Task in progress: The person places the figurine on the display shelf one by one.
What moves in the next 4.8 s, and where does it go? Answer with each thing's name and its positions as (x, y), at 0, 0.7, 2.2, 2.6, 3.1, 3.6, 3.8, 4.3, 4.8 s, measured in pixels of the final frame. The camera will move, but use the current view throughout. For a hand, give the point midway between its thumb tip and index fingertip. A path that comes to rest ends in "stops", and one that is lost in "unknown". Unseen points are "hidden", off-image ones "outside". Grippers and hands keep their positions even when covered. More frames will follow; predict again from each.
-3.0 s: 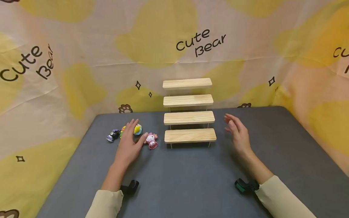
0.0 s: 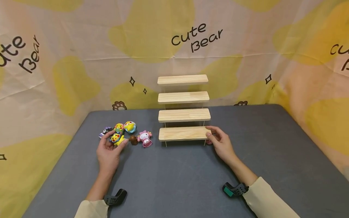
yellow figurine with dark blue hood: (117, 139) (132, 132) (188, 123) (192, 126) (196, 129) (199, 133) (195, 131) (194, 130) (199, 129)
left hand: (117, 135) (131, 125) (193, 120) (196, 124) (201, 128) (204, 133) (199, 131) (197, 131) (199, 128)

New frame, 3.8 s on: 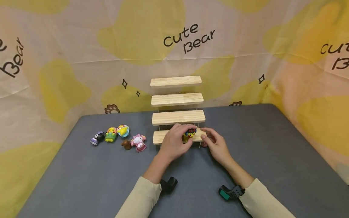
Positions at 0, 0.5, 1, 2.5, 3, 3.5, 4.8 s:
left hand: (194, 133) (191, 133) (193, 130) (174, 130) (147, 131) (141, 136) (146, 142)

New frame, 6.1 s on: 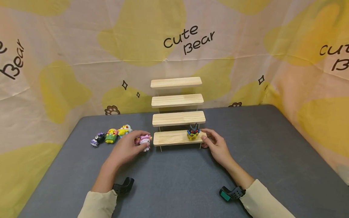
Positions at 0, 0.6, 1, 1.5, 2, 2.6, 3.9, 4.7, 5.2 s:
pink and white figurine: (145, 142) (149, 137) (162, 132) (176, 131) stops
left hand: (147, 140) (152, 136) (165, 131) (178, 130) (179, 131) (180, 133) (132, 135) (123, 143) (125, 145)

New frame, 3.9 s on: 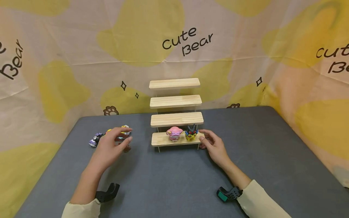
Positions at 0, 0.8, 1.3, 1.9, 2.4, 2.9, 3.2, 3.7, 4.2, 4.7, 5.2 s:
small brown rabbit figurine: (127, 148) (125, 147) (126, 147) (125, 147) (126, 147) (126, 147) (127, 147) (127, 144) (136, 136) (153, 122) (176, 110)
left hand: (130, 135) (121, 144) (124, 146) (126, 146) (126, 146) (126, 147) (127, 147) (129, 143) (137, 135) (152, 122) (177, 109)

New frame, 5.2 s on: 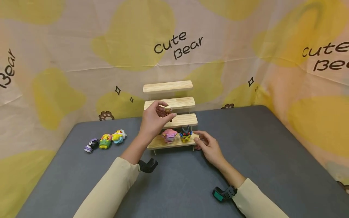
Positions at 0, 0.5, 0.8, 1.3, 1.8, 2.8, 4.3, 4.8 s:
small brown rabbit figurine: (167, 113) (183, 116) (183, 122) (183, 120) (180, 114) (184, 117) stops
left hand: (170, 111) (185, 113) (186, 112) (189, 115) (185, 114) (187, 117) (153, 110) (121, 123)

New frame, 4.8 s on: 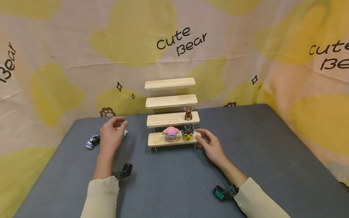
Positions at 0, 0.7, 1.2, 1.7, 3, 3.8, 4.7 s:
yellow figurine with white and light blue hood: (121, 133) (121, 132) (128, 135) (132, 137) (135, 127) (151, 114) (169, 113)
left hand: (123, 120) (119, 129) (125, 129) (134, 133) (136, 124) (152, 113) (170, 111)

